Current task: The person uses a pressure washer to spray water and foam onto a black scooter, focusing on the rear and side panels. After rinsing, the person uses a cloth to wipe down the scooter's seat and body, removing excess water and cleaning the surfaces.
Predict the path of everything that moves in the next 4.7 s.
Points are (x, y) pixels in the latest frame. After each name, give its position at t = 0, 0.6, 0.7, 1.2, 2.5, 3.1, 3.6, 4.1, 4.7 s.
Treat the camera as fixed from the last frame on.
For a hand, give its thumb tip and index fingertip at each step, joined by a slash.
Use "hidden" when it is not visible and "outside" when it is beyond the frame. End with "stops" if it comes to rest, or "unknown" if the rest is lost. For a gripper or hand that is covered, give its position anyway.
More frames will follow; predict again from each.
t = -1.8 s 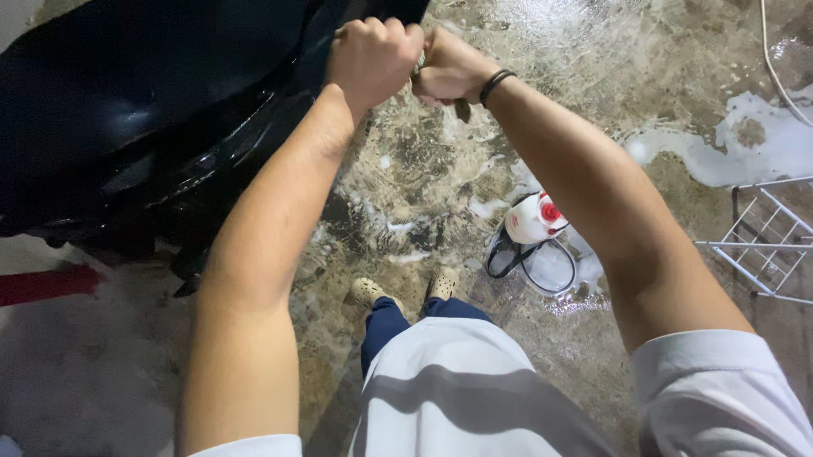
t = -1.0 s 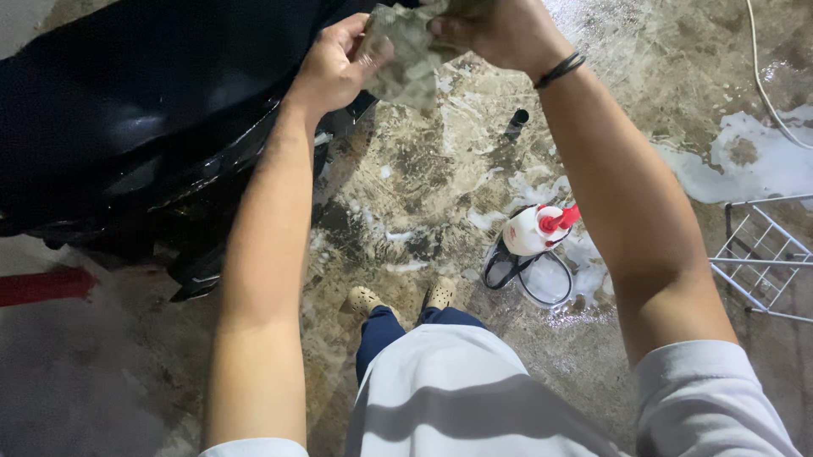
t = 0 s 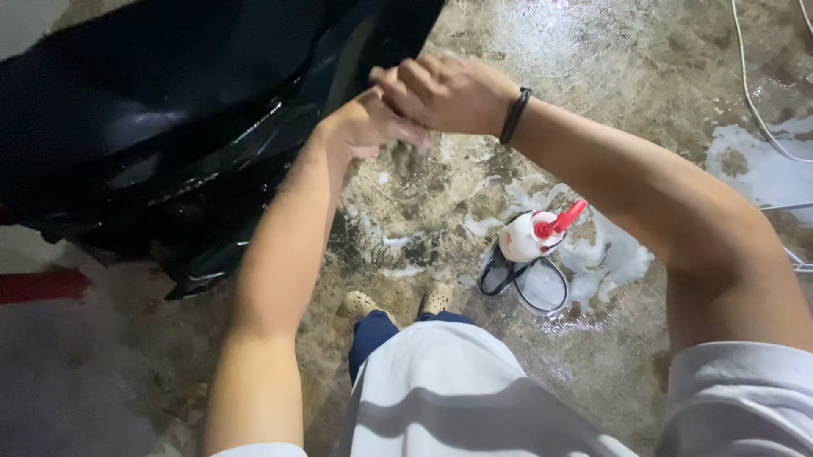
pale green wiping cloth: (406, 133) (417, 102) (423, 107) (457, 112) (308, 212) (374, 180) (348, 164) (335, 141) (316, 118)
left hand: (424, 139)/(428, 120) (427, 122)/(408, 110) (417, 123)/(407, 110) (435, 102)/(434, 79) (295, 204)/(284, 199) (346, 182)/(335, 170) (346, 180)/(328, 150) (321, 145)/(313, 141) (273, 180)/(270, 183)
right hand: (402, 100)/(373, 74) (443, 111)/(433, 92) (447, 120)/(443, 101) (454, 134)/(454, 94) (333, 205)/(330, 193) (369, 161)/(347, 135) (354, 135)/(342, 121) (354, 117)/(351, 101) (352, 72)/(352, 67)

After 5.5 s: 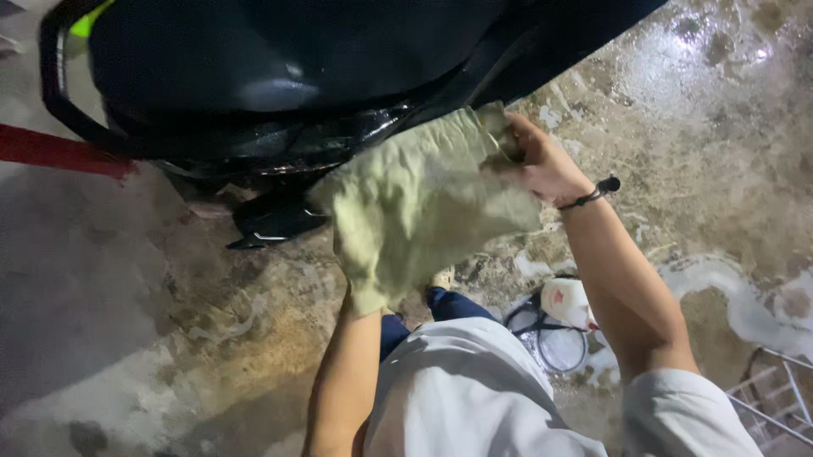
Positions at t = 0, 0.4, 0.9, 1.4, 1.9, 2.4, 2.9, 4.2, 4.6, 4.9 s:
pale green wiping cloth: (419, 203) (416, 199) (416, 176) (440, 171) (470, 223) (421, 167) (316, 146) (363, 134) (464, 51) (460, 58)
left hand: (371, 202)/(400, 193) (408, 177)/(442, 169) (412, 187)/(444, 178) (422, 192)/(373, 153) (426, 191)/(427, 199) (379, 200)/(370, 193) (247, 109)/(246, 105) (330, 137)/(331, 125) (373, 125)/(374, 117) (380, 131)/(383, 122)
right hand: (493, 172)/(491, 122) (470, 206)/(473, 135) (478, 200)/(474, 185) (485, 200)/(488, 171) (546, 200)/(506, 182) (423, 156)/(430, 143) (333, 159)/(326, 147) (383, 151)/(369, 129) (466, 67)/(461, 49) (457, 69)/(470, 54)

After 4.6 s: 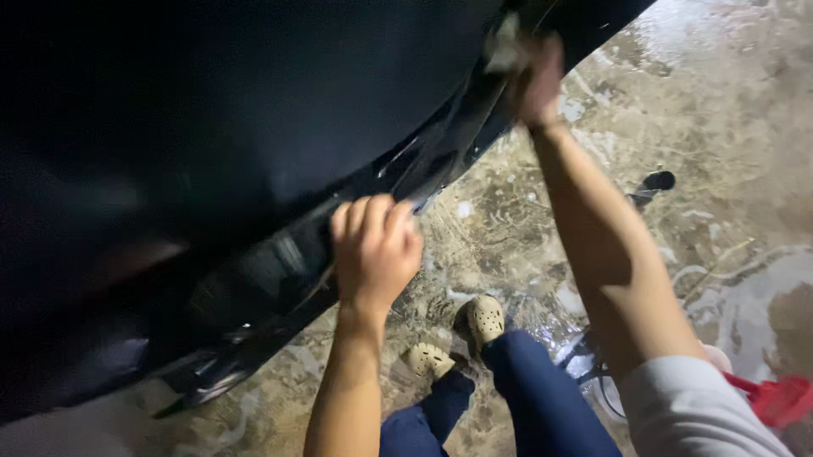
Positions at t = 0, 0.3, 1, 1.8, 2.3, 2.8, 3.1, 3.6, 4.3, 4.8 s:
pale green wiping cloth: (507, 47) (504, 61) (330, 171) (219, 213) (173, 219) (75, 308) (211, 251) (63, 275) (91, 281) (432, 146)
left hand: (405, 217)/(404, 205) (414, 216)/(415, 202) (320, 244)/(316, 240) (161, 273)/(120, 274) (112, 301)/(86, 293) (53, 373)/outside (55, 365)/(2, 358) outside (110, 415)/(94, 406) (194, 369)/(165, 376)
right hand: (512, 70)/(502, 46) (500, 77)/(522, 51) (354, 190)/(352, 175) (277, 211)/(268, 209) (188, 219)/(152, 215) (99, 327)/(69, 342) (240, 254)/(192, 279) (27, 304)/outside (113, 298)/(68, 298) (418, 156)/(422, 141)

